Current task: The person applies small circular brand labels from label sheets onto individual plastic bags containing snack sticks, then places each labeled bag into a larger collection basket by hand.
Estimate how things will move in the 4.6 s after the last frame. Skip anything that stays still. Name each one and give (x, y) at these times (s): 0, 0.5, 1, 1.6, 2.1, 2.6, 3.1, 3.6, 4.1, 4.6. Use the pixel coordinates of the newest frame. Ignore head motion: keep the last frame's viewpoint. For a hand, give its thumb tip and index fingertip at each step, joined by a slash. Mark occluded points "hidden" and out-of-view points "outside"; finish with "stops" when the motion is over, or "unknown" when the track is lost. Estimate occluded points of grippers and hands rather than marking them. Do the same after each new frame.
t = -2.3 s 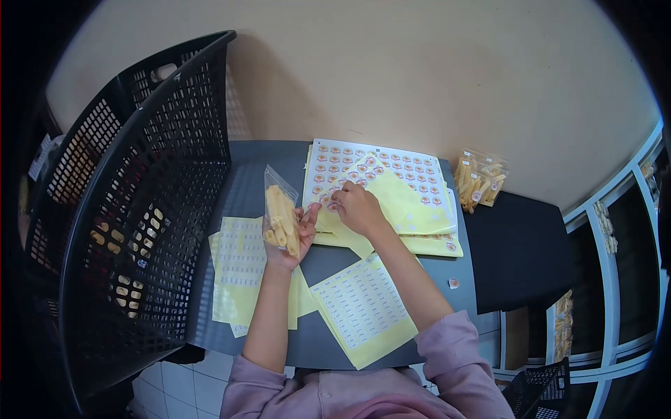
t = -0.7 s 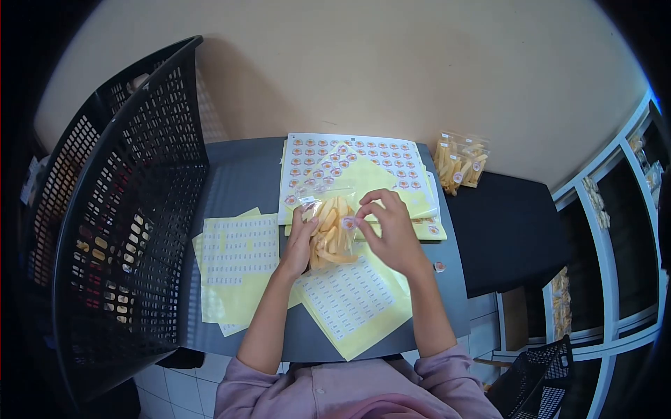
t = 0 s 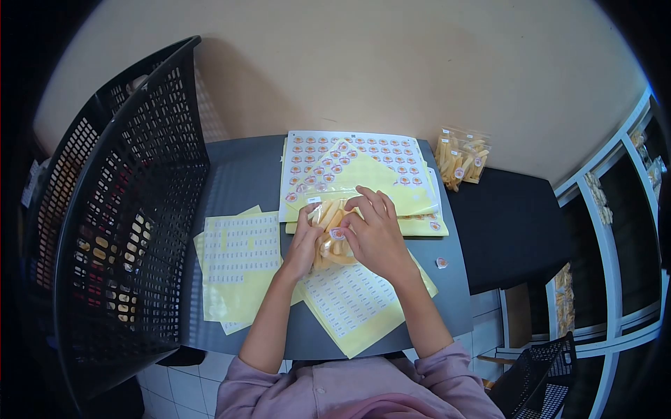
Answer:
clear bag of snack sticks: (330, 227) (331, 224) (333, 223) (333, 222) (336, 217) (500, 172) (482, 170) stops
round brand sticker: (338, 234) (338, 233) (338, 228) (338, 227) (341, 230) (505, 174) (490, 173) stops
left hand: (318, 227)/(317, 205) (341, 236)/(323, 204) (338, 233)/(321, 203) (329, 223)/(319, 203) (330, 235)/(314, 201) (316, 221)/(306, 193) (314, 219)/(305, 197) (311, 221)/(304, 199) (214, 353)/(205, 343) (161, 411)/(153, 398)
right hand: (345, 232)/(351, 229) (347, 230)/(352, 228) (342, 221)/(368, 186) (337, 232)/(365, 186) (345, 231)/(354, 198) (498, 178)/(504, 177) (482, 180)/(490, 171) (487, 190)/(502, 178) (465, 21)/(463, 11) unknown

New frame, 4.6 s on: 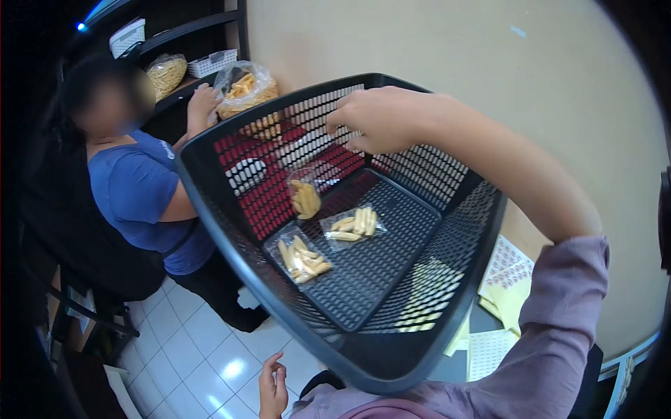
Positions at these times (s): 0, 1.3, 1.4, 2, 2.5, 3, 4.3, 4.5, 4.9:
clear bag of snack sticks: (304, 195) (363, 88) (442, 68) (535, 330) (545, 321) (533, 309) (534, 312) (537, 311) (535, 296)
left hand: (283, 371)/(282, 357) (265, 337)/(240, 323) (282, 346)/(266, 329) (528, 333)/(530, 308) (561, 308)/(563, 298) (550, 290)/(553, 280) (561, 298)/(561, 281) (561, 301)/(562, 284) (554, 295)/(553, 268)
right hand: (357, 142)/(338, 130) (391, 82)/(368, 46) (481, 64)/(478, 28) (552, 324)/(571, 295) (564, 315)/(572, 299) (545, 318)/(550, 298) (539, 325)/(537, 305) (547, 321)/(544, 294) (551, 319)/(545, 302)

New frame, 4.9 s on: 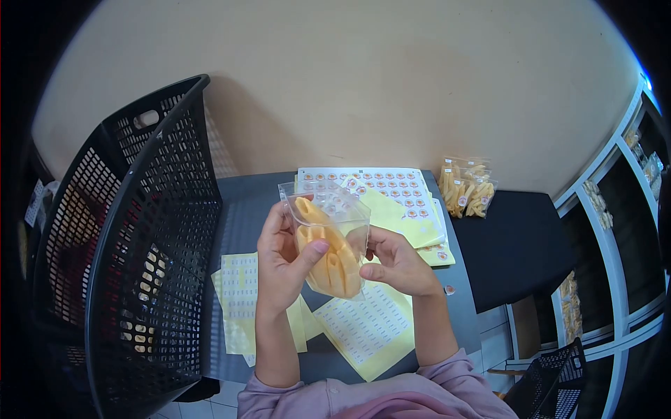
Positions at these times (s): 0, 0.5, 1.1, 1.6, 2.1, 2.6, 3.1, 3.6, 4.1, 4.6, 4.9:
clear bag of snack sticks: (328, 243) (332, 244) (347, 245) (348, 255) (352, 272) (353, 275) (355, 275) (355, 268) (350, 259) (350, 257) (344, 259)
left hand: (329, 241)/(306, 196) (333, 245)/(321, 215) (351, 254)/(337, 222) (339, 239)/(329, 220) (347, 241)/(344, 221) (348, 248)/(347, 243) (349, 248)/(348, 242) (350, 241)/(348, 237) (349, 235)/(346, 229) (343, 243)/(338, 230) (342, 246)/(338, 242)
right hand: (358, 279)/(344, 248) (351, 272)/(343, 245) (365, 257)/(361, 212) (360, 245)/(360, 233) (362, 245)/(363, 236) (359, 248)/(361, 240) (360, 249)/(363, 243) (359, 241)/(363, 237) (359, 238)/(363, 233) (363, 236)/(363, 233) (353, 242)/(355, 237)

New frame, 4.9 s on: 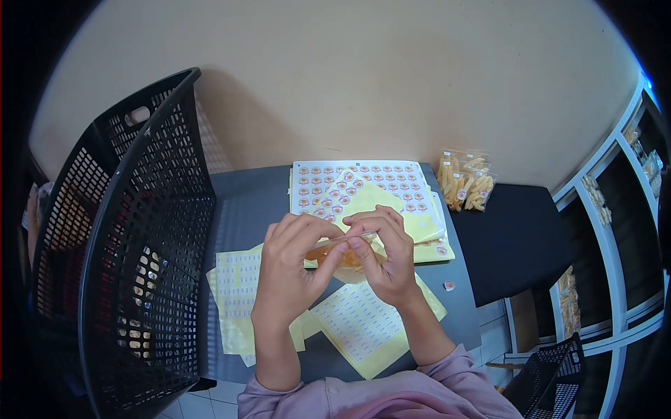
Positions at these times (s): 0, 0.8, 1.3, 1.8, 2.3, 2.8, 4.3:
clear bag of snack sticks: (342, 258) (343, 259) (363, 251) (354, 256) (356, 254) (354, 254) (276, 245)
left hand: (340, 244)/(336, 240) (340, 241)/(336, 242) (321, 236)/(318, 215) (339, 242)/(338, 239) (351, 244)/(349, 240) (348, 240)/(345, 235) (216, 210)/(239, 194)
right hand: (351, 240)/(354, 234) (352, 240)/(356, 237) (405, 221)/(406, 218) (369, 239)/(372, 233) (364, 239)/(368, 240) (368, 235)/(372, 235) (369, 294)/(383, 272)

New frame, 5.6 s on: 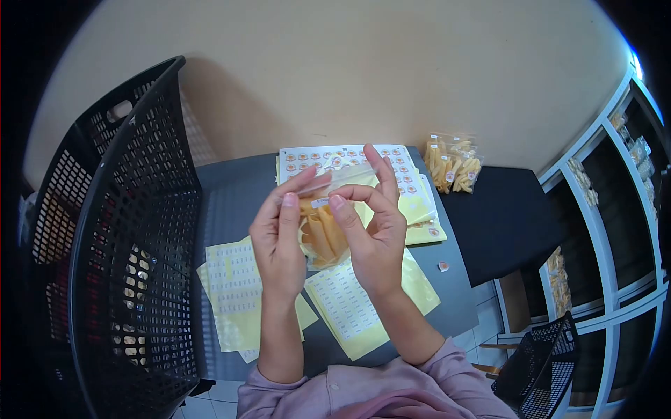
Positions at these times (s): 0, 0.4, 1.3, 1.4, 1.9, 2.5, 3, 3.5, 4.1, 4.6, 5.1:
clear bag of snack sticks: (326, 222) (336, 220) (334, 224) (311, 229) (235, 246) (238, 242) (276, 201) (281, 205) stops
yellow sheet of round stickers: (346, 183) (346, 183) (346, 183) (346, 183) (346, 183) (323, 209) (336, 203) (337, 202) stops
small white rectangular label: (320, 202) (316, 207) (324, 200) (294, 205) hidden hidden hidden hidden hidden hidden hidden
left hand: (287, 192)/(311, 170) (290, 191)/(321, 165) (302, 214)/(300, 167) (277, 224)/(261, 176) (211, 253)/(228, 228) (222, 241)/(250, 233) (256, 195)/(282, 194) (261, 195)/(285, 187) stops
right hand: (333, 204)/(333, 201) (328, 208)/(329, 205) (319, 210)/(338, 188) (294, 216)/(309, 191) (364, 186)/(354, 197) (322, 206)/(326, 196) (313, 211)/(318, 194) (316, 208)/(320, 204) (322, 203)/(323, 203) (329, 198)/(329, 200) (333, 192)/(334, 197)

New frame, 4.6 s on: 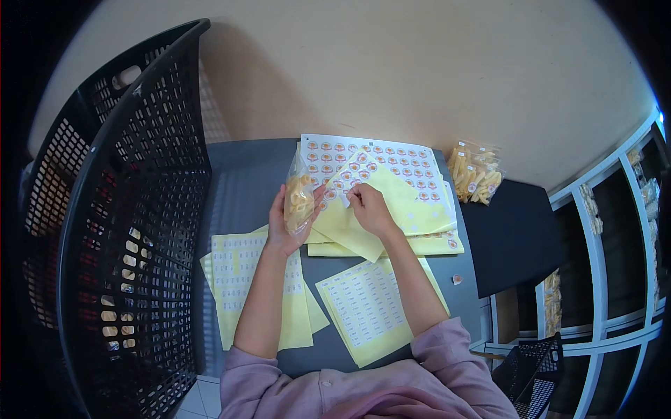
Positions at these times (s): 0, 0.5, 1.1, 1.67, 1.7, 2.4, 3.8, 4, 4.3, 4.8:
clear bag of snack sticks: (299, 195) (298, 194) (312, 174) (323, 173) (321, 172) (319, 203) (468, 199) (468, 199) hidden hidden
round brand sticker: (346, 199) (353, 195) (354, 186) (342, 191) (341, 191) (330, 220) (473, 207) (473, 207) hidden hidden
small white rectangular label: hidden hidden (279, 157) (288, 168) (287, 168) (281, 177) (474, 185) (474, 185) hidden hidden
left hand: (283, 184)/(309, 179) (282, 184)/(309, 180) (308, 178)/(307, 158) (332, 199)/(325, 169) (332, 198)/(324, 170) (373, 230)/(358, 187) (394, 352)/(350, 332) (368, 373)/(339, 345) outside/(253, 409) outside
right hand: (352, 196)/(352, 199) (357, 190)/(356, 195) (369, 204)/(377, 208) (356, 215)/(363, 209) (354, 215)/(361, 207) (402, 266)/(443, 198) (475, 216)/(482, 200) (512, 209)/(516, 202) (534, 170)/(537, 148) unknown

